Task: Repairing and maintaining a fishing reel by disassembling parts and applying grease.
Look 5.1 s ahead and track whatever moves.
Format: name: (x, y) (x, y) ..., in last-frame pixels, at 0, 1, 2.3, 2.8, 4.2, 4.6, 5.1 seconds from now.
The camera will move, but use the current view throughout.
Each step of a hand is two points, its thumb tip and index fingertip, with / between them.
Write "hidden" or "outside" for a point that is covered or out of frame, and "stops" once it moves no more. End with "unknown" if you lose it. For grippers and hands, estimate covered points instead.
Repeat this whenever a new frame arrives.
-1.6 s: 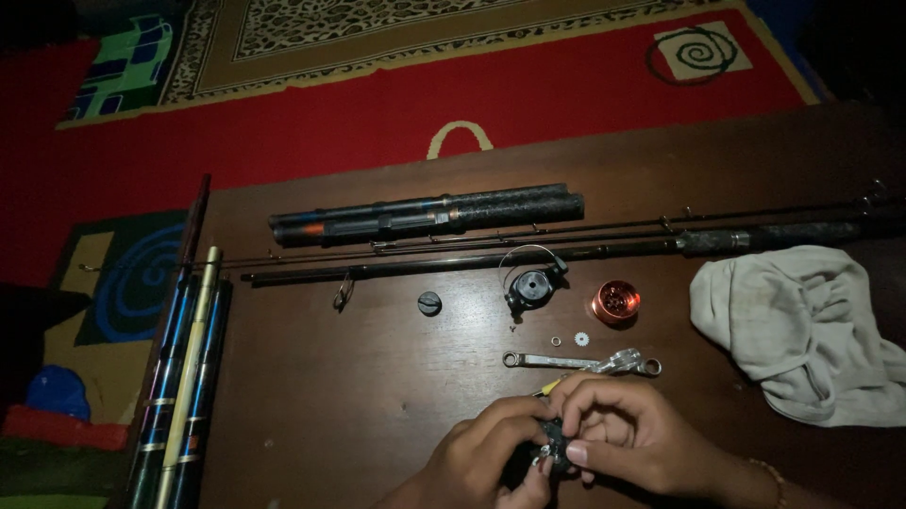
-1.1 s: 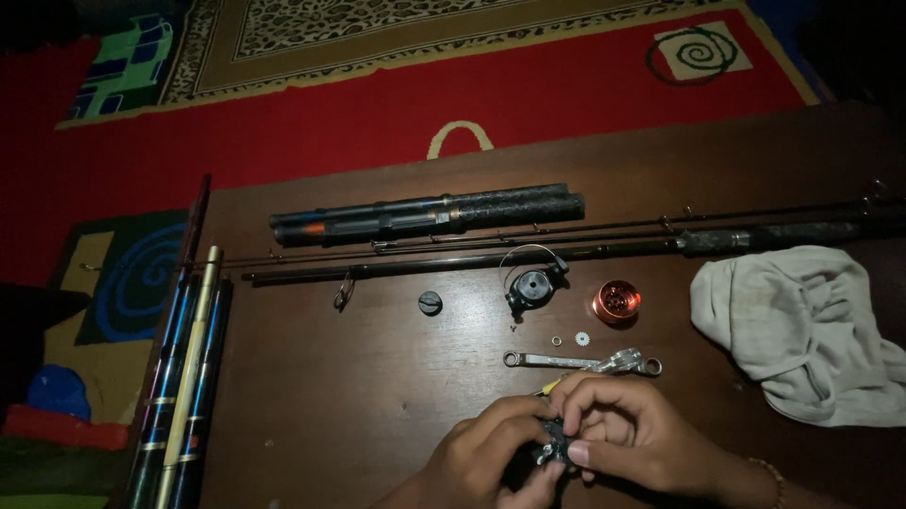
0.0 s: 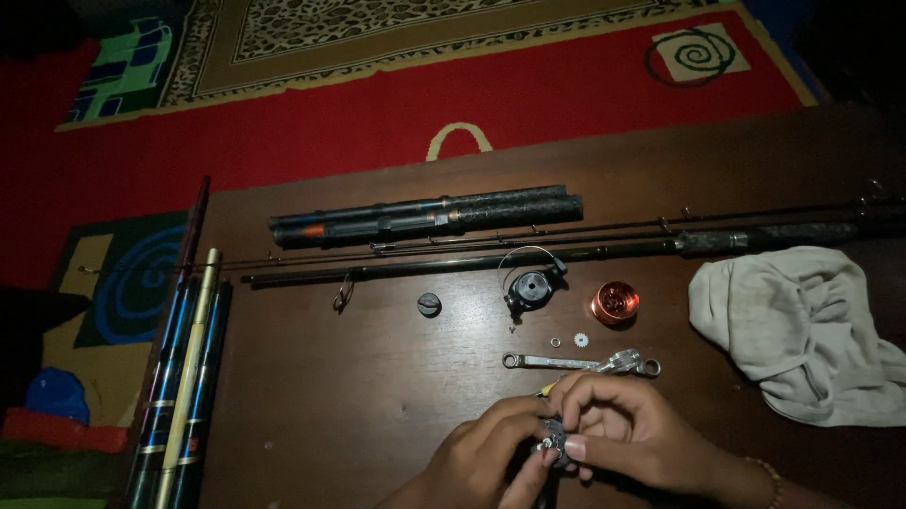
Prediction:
black fishing reel body: (551, 445) (550, 444) (560, 398) (548, 408) (545, 413) stops
left hand: (547, 454)/(545, 433) (550, 454)/(543, 430) (561, 503)/(515, 348) (542, 426)/(548, 377) (530, 412)/(558, 392) (540, 417)/(561, 388) (534, 410)/(563, 402)
right hand: (571, 450)/(575, 436) (575, 446)/(575, 433) (594, 411)/(573, 368) (582, 444)/(578, 394) (573, 438)/(574, 397) (551, 459)/(576, 390) (561, 447)/(572, 395)

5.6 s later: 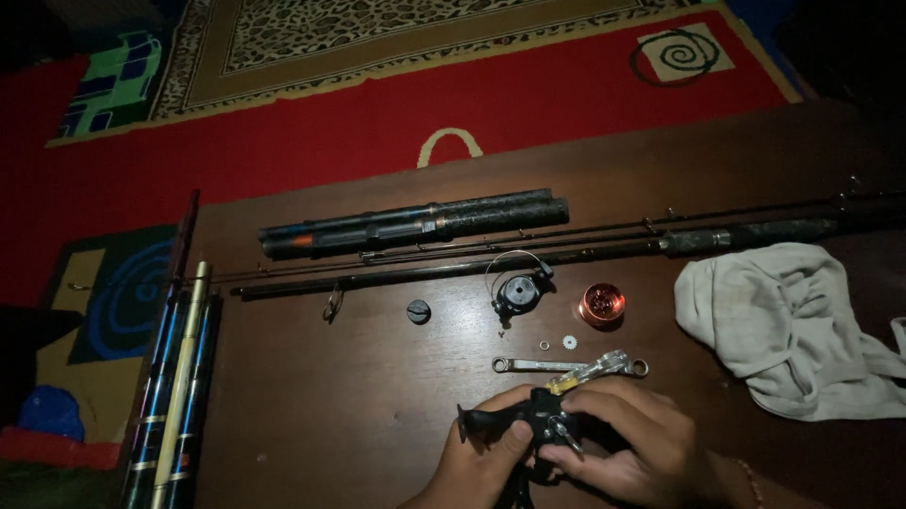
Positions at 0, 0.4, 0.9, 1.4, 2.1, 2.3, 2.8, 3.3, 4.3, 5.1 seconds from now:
black fishing reel body: (545, 421) (546, 423) (546, 426) (542, 420) (542, 423) (548, 432) (562, 455) (563, 458) (563, 465) (549, 428)
left hand: (530, 421)/(560, 403) (533, 422)/(561, 414) (532, 426)/(558, 411) (525, 418)/(556, 401) (525, 419)/(557, 403) (532, 428)/(556, 399) (547, 442)/(568, 435) (548, 444)/(574, 441) (543, 450)/(578, 453) (543, 460)/(543, 403)
right hand: (549, 454)/(568, 405) (546, 451)/(566, 411) (545, 454)/(567, 413) (560, 441)/(575, 426) (577, 456)/(571, 417) (590, 443)/(556, 420) (620, 452)/(549, 455) (602, 454)/(584, 453) (583, 458)/(576, 455) (570, 429)/(563, 414)

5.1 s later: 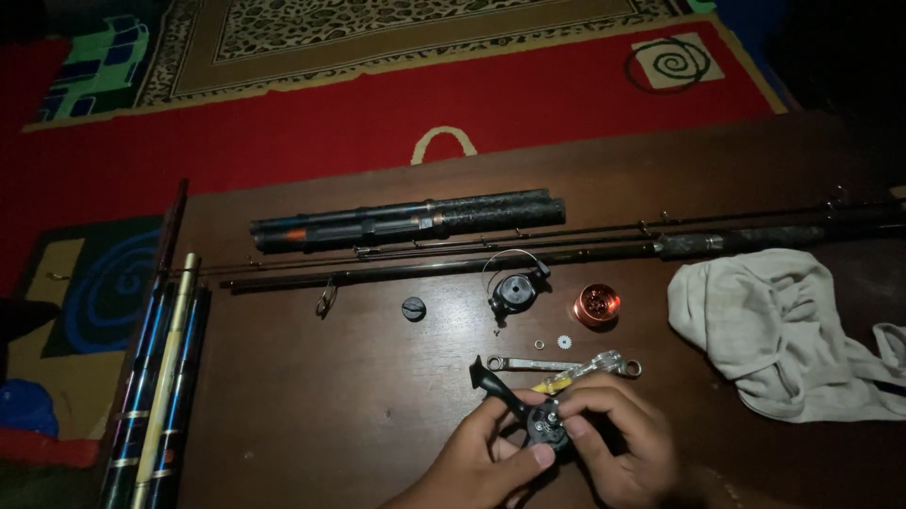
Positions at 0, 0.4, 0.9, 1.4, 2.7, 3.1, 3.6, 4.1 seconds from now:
black fishing reel body: (546, 424) (548, 432) (549, 432) (554, 441) (560, 444) (549, 424) (546, 424) (559, 452)
small dark cylindrical reel bearing: hidden hidden hidden (575, 409) (588, 388) (585, 390) (568, 401) hidden
left hand: (541, 456)/(539, 400) (540, 464)/(549, 408) (540, 462)/(549, 409) (546, 465)/(554, 418) (549, 464)/(559, 426) (540, 451)/(537, 401) (543, 452)/(530, 386) (556, 471)/(551, 388)
right hand: (568, 426)/(562, 411) (565, 427)/(561, 419) (565, 423)/(558, 413) (595, 408)/(580, 397) (606, 389)/(590, 382) (605, 387)/(586, 376) (588, 397)/(570, 394) (583, 425)/(567, 427)

